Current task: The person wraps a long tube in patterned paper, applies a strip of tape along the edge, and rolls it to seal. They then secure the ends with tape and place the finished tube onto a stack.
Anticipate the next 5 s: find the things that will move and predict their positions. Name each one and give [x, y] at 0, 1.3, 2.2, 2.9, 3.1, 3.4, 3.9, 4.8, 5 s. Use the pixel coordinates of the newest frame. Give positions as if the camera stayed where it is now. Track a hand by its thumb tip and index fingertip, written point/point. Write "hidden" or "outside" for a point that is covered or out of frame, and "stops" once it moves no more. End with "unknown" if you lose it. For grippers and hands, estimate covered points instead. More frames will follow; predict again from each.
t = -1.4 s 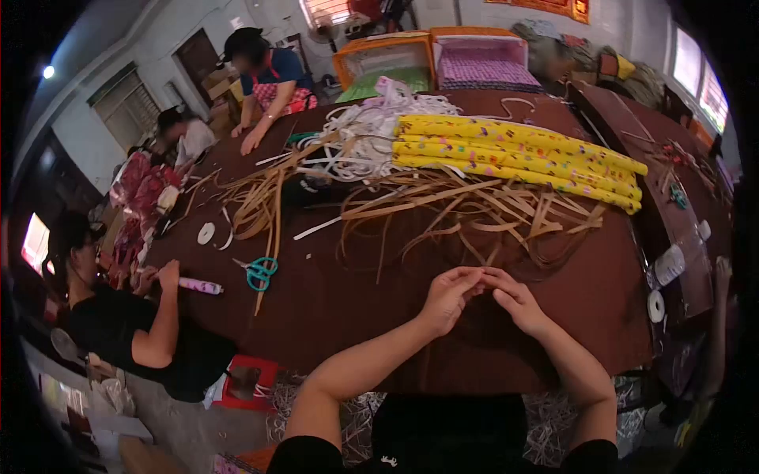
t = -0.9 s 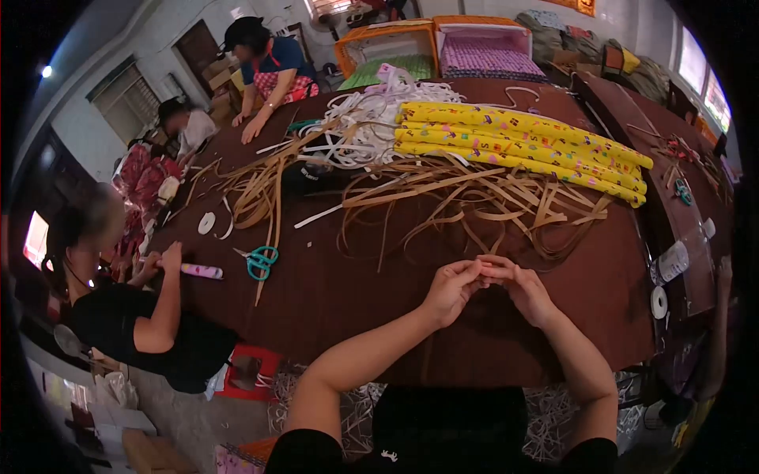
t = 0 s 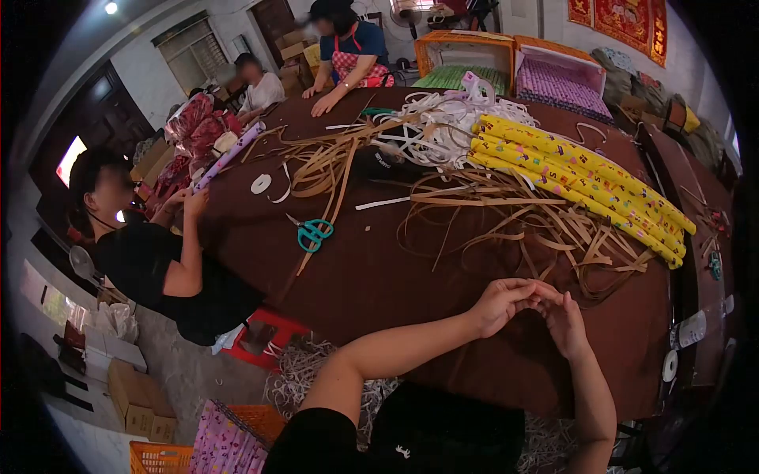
yellow patterned paper tube: [596, 159] [596, 159] [597, 162] [532, 322] [533, 358] [548, 366] [493, 362] [528, 361] [538, 364]
left hand: [530, 284]/[540, 286] [520, 269]/[525, 294] [547, 306]/[542, 325] [495, 330]/[508, 295] [474, 365]/[492, 335] [465, 373]/[475, 352] [462, 355]/[484, 345] [459, 348]/[468, 330] [453, 343]/[466, 330]
right hand: [570, 289]/[534, 285] [563, 291]/[562, 281] [616, 186]/[615, 168] [554, 332]/[553, 321] [544, 359]/[540, 361] [539, 377]/[542, 371] [566, 400]/[577, 380] [573, 375]/[578, 368] [563, 386]/[575, 376]

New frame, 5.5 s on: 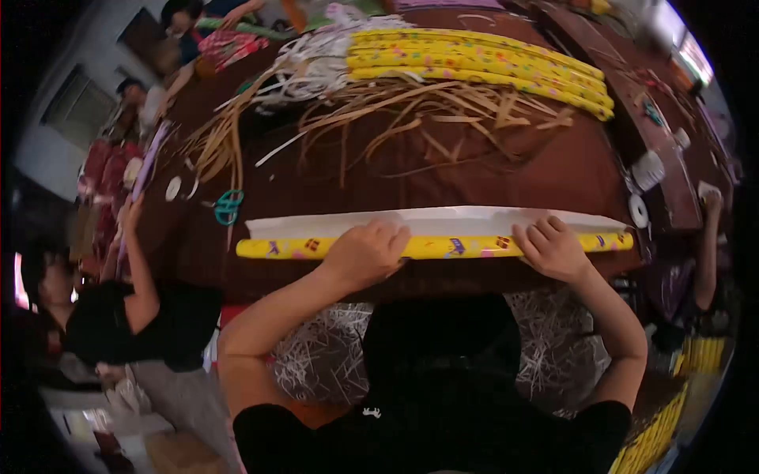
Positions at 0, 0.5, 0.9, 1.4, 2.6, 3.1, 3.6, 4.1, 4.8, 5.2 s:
yellow patterned paper tube: [436, 242] [444, 244] [445, 241] [443, 242] [437, 236] [433, 236] [432, 236] [440, 246] [457, 244] [465, 244]
left hand: [398, 258]/[401, 232] [420, 262]/[417, 238] [429, 264]/[426, 232] [428, 263]/[426, 226] [396, 250]/[383, 224] [288, 237]/[294, 238] [309, 254]/[304, 241] [329, 268]/[334, 244] [331, 263]/[334, 235] [329, 261]/[325, 243]
right hand: [524, 248]/[517, 229] [530, 254]/[517, 227] [521, 255]/[518, 227] [495, 253]/[489, 228] [494, 246]/[482, 221] [492, 248]/[480, 221] [491, 247]/[481, 218] [504, 262]/[494, 226] [514, 254]/[507, 229] [508, 251]/[504, 230]

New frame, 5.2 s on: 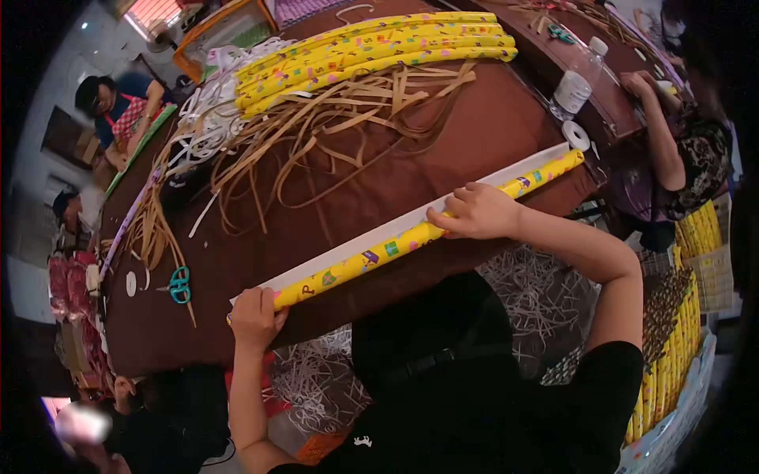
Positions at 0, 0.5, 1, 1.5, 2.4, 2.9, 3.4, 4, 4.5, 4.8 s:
yellow patterned paper tube: [396, 244] [441, 227] [424, 235] [387, 253] [366, 264] [356, 266] [361, 266] [354, 269] stops
white tape roll: [576, 135] [576, 135] [573, 134] [576, 133] [276, 279] [286, 282] [289, 290] [280, 293] [302, 281] [303, 279]
left hand: [280, 306]/[268, 292] [289, 307]/[280, 288] [292, 309]/[283, 290] [296, 314]/[282, 294] [295, 311]/[277, 290] [295, 313]/[261, 283] [284, 304]/[264, 296] [277, 315]/[271, 314] [253, 316]/[245, 317] [242, 317]/[227, 319]
right hand: [446, 232]/[433, 214] [439, 245]/[445, 216] [579, 149]/[575, 135] [588, 144]/[580, 131] [275, 247]/[267, 265] [274, 269]/[285, 278] [297, 302]/[290, 286] [299, 312]/[283, 294] [292, 302]/[275, 273] [302, 299]/[277, 282]

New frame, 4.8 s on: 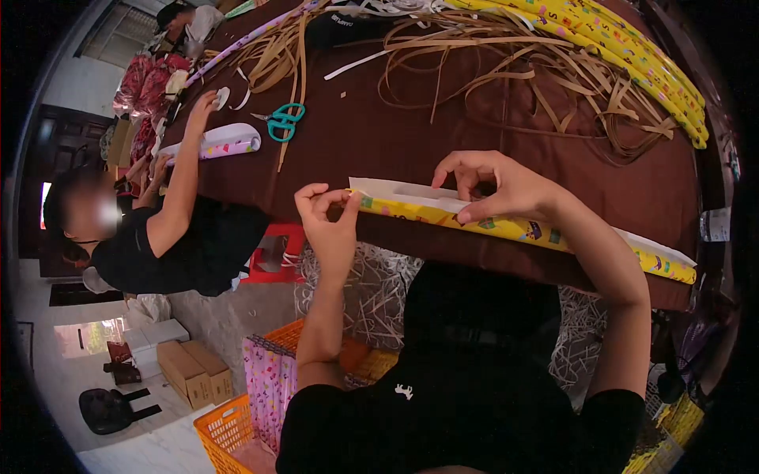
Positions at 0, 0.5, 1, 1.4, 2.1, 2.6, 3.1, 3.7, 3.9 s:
left hand: [354, 194]/[334, 187] [354, 186]/[338, 168] [352, 183]/[343, 164] [348, 181]/[341, 163] [356, 179]/[349, 162] [354, 180]/[351, 161] [354, 179]/[336, 168] [414, 211]/[407, 191] [427, 214]/[419, 191]
right hand: [459, 224]/[439, 187] [461, 209]/[442, 206] [455, 207]/[447, 202] [454, 205]/[449, 198] [450, 201]/[464, 201] [450, 202]/[466, 202] [451, 204]/[458, 200] stops

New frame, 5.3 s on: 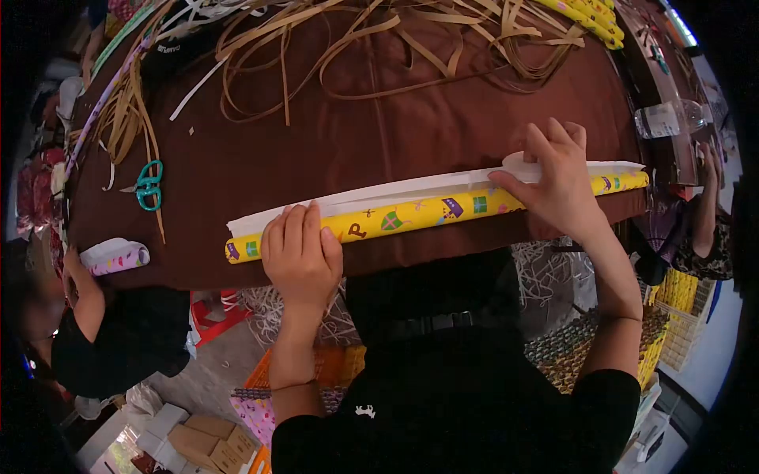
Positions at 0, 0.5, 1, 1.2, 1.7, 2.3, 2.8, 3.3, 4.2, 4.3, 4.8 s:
yellow patterned paper tube: [441, 207] [447, 206] [449, 206] [450, 206] [452, 206] [456, 207] [466, 208] [470, 200] [492, 196] [494, 196] [522, 194]
white tape roll: [524, 168] [522, 168] [519, 168] [516, 168] [510, 168] [512, 169] [510, 171] [509, 170] [637, 172] [629, 175] [617, 167]
left hand: [323, 228]/[312, 206] [320, 226]/[312, 203] [318, 227]/[311, 204] [319, 226]/[311, 204] [370, 224]/[352, 198] [336, 223]/[333, 202] [294, 258]/[285, 216] [490, 198]/[487, 172] [479, 209]/[486, 177] stops
right hand: [500, 175]/[518, 143] [494, 173]/[518, 143] [492, 172]/[517, 147] [490, 171]/[513, 144] [488, 175]/[506, 129] [490, 172]/[509, 129] [490, 171]/[513, 140] [499, 164]/[513, 148] [620, 172]/[629, 149] [612, 175]/[630, 160] [598, 164]/[622, 149]

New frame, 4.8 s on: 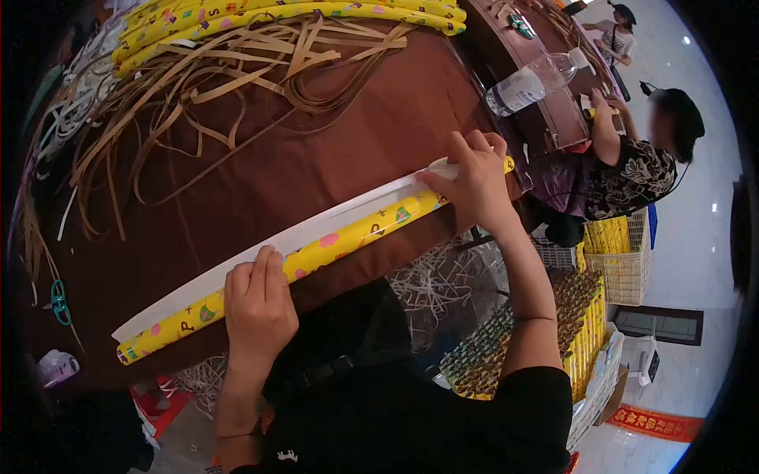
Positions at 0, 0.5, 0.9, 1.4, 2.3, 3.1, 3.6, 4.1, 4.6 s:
yellow patterned paper tube: [320, 249] [323, 245] [327, 241] [342, 236] [362, 226] [361, 228] [363, 221] [367, 222] [377, 218]
white tape roll: [448, 169] [440, 170] [436, 171] [443, 170] [502, 151] [493, 153] [494, 153] [521, 145] [512, 148]
left hand: [275, 275]/[274, 251] [281, 278]/[275, 250] [368, 240]/[347, 219] [432, 212]/[416, 190] [429, 211]/[413, 190] [443, 203]/[424, 190] [493, 181]/[473, 165] stops
right hand: [424, 175]/[449, 147] [419, 176]/[437, 149] [420, 175]/[435, 140] [422, 174]/[442, 148] [487, 156]/[506, 139] [480, 154]/[498, 138] [478, 154]/[497, 129] [506, 152]/[520, 130] [498, 151]/[513, 132]

